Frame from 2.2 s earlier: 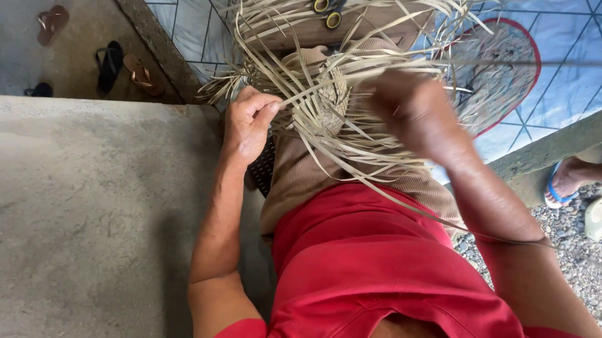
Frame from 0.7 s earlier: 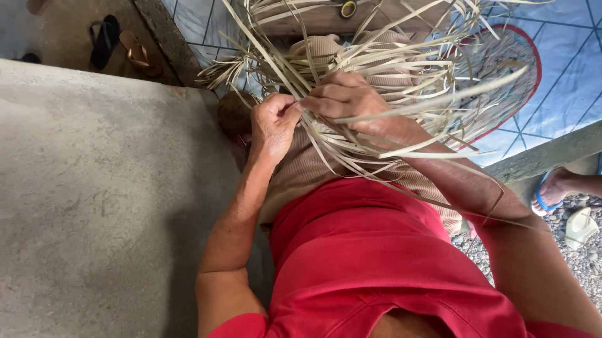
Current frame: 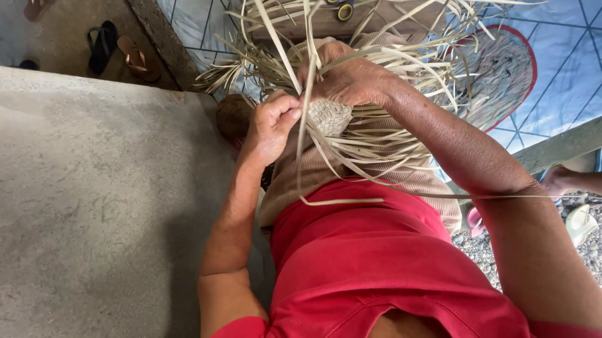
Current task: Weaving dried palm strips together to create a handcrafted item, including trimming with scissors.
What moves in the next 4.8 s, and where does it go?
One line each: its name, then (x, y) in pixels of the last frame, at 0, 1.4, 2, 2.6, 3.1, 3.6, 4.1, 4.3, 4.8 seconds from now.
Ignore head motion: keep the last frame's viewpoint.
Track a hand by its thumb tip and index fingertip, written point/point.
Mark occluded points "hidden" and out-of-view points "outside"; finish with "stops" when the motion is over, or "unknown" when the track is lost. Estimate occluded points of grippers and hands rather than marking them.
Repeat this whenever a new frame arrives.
left hand: (301, 111)/(302, 113) (316, 110)/(315, 111) (318, 114)/(317, 105) (322, 106)/(324, 106) (323, 113)/(325, 103) (326, 113)/(326, 111) (332, 104)/(333, 96) (333, 103)/(333, 95) (335, 102)/(329, 100)
right hand: (305, 100)/(301, 95) (318, 98)/(315, 97) (320, 94)/(323, 99) (333, 111)/(319, 104) (328, 97)/(325, 90) (331, 96)/(334, 97) (346, 92)/(345, 86) (350, 94)/(353, 92) (339, 107)/(334, 105)

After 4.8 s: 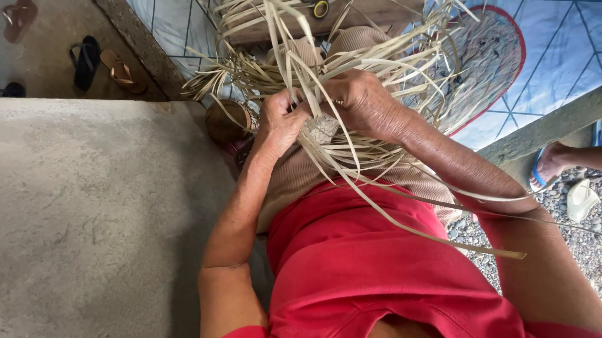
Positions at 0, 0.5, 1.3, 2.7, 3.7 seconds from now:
partly woven palm piece with loose strands: (321, 124) (322, 121) (314, 123) (325, 112) (323, 99)
left hand: (320, 104)/(314, 103) (314, 112)/(313, 110) (301, 97)/(306, 109) (272, 74)/(272, 69) (333, 99)/(326, 112)
right hand: (323, 110)/(317, 109) (318, 96)/(324, 98) (321, 114)/(322, 115) (320, 161)/(335, 167) (364, 161)/(374, 148)

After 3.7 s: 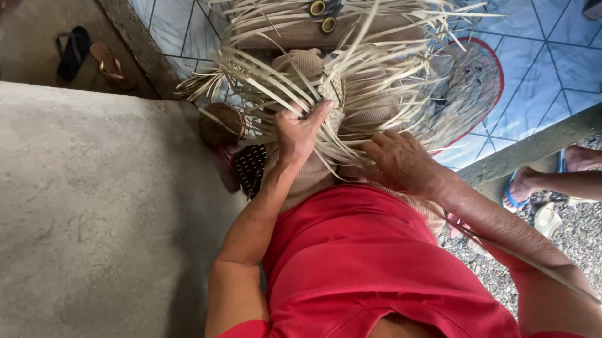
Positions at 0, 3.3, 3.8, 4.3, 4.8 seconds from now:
left hand: (337, 106)/(329, 118) (322, 108)/(308, 123) (324, 106)/(310, 124) (296, 107)/(292, 105) (320, 118)/(312, 114)

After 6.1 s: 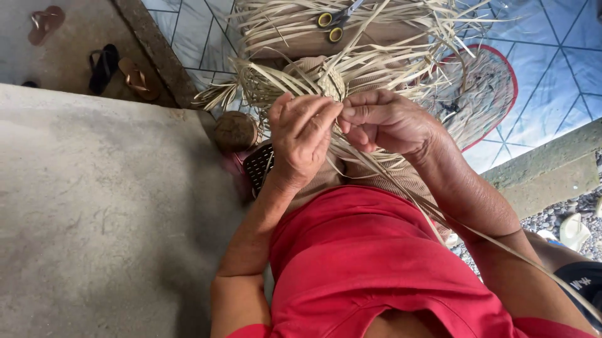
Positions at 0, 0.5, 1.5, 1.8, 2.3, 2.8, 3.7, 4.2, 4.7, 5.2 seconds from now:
partly woven palm piece with loose strands: (328, 90) (328, 90) (328, 90) (328, 90) (328, 90) (328, 90) (328, 90) (328, 90) (328, 90) (329, 105)
long dried palm strip: (340, 109) (321, 98) (329, 105) (361, 80) (356, 137) (287, 123) (267, 184) (340, 169) (326, 101) (295, 99)
left hand: (331, 112)/(344, 102) (281, 102)/(285, 100) (293, 111)/(296, 114) (261, 112)/(263, 109) (307, 140)/(315, 139) (261, 75)/(277, 78) (343, 124)/(383, 137) (351, 129)/(375, 126) (253, 77)/(262, 81) (316, 102)/(318, 115)
right hand: (347, 111)/(344, 124) (394, 100)/(391, 109) (365, 112)/(366, 111) (486, 49)/(480, 61) (427, 115)/(430, 124) (363, 168)/(366, 172) (354, 165)/(347, 175) (352, 183)/(365, 192) (457, 156)/(456, 158) (341, 108)/(337, 105)

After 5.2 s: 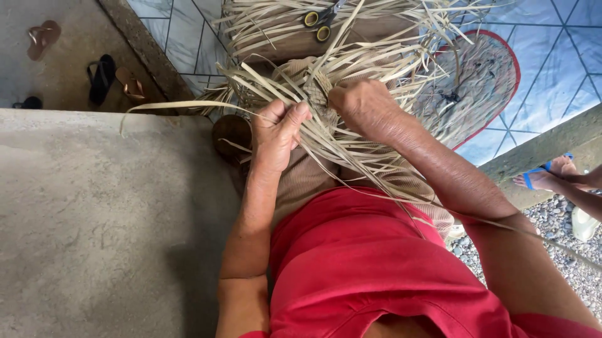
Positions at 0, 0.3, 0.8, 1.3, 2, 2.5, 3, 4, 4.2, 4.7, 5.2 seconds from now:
partly woven palm piece with loose strands: (320, 103) (358, 82) (322, 89) (312, 96) stops
long dried palm strip: (282, 101) (286, 104) (282, 109) (283, 114) (304, 121) (322, 115) (341, 84) (314, 44) (319, 86) (305, 90) (318, 70)
left hand: (304, 103)/(307, 115) (306, 106)/(308, 115) (309, 105)/(308, 117) (304, 112)/(305, 120) (309, 115)/(311, 113) (274, 76)/(279, 79) (245, 73)/(252, 82) (234, 75)/(223, 64) (314, 106)/(310, 96) (316, 111)/(307, 108) (236, 90)/(242, 101)
right hand: (332, 105)/(329, 103) (387, 54)/(383, 65) (321, 117)/(325, 122) (340, 93)/(342, 104) (301, 152)/(290, 123) (394, 136)/(395, 145) (473, 104)/(468, 105) (365, 74)/(361, 81) (332, 86)/(325, 88) (333, 101)/(332, 95) (328, 109)/(325, 106)

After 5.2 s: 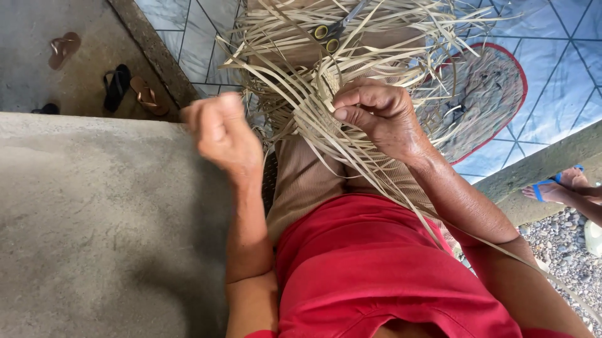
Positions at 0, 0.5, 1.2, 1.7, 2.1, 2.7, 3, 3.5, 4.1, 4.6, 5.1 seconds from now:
partly woven palm piece with loose strands: (320, 103) (320, 103) (320, 103) (320, 103) (320, 103) (322, 108) (322, 113) (325, 113) (322, 115) (318, 124) (318, 129)
long dried palm strip: (325, 75) (314, 100) (279, 101) (317, 140) (317, 125) hidden hidden hidden hidden hidden hidden
left hand: (245, 93)/(250, 104) (319, 117)/(322, 115) (199, 126)/(195, 115) (314, 138)/(316, 147) (311, 123)/(301, 128) (297, 112)/(296, 114) (299, 118)/(300, 125) (302, 123)/(301, 131) (302, 127)/(302, 136) (301, 130)/(298, 135) (299, 131)/(298, 131)
right hand: (333, 113)/(331, 110) (338, 117)/(334, 104) (382, 80)/(384, 85) (317, 133)/(323, 131) (335, 105)/(333, 107) (321, 152)/(313, 132) (325, 169)/(319, 134) (330, 177)/(323, 136) (327, 172)/(331, 124) (338, 139)/(316, 91) (300, 120)/(294, 124)

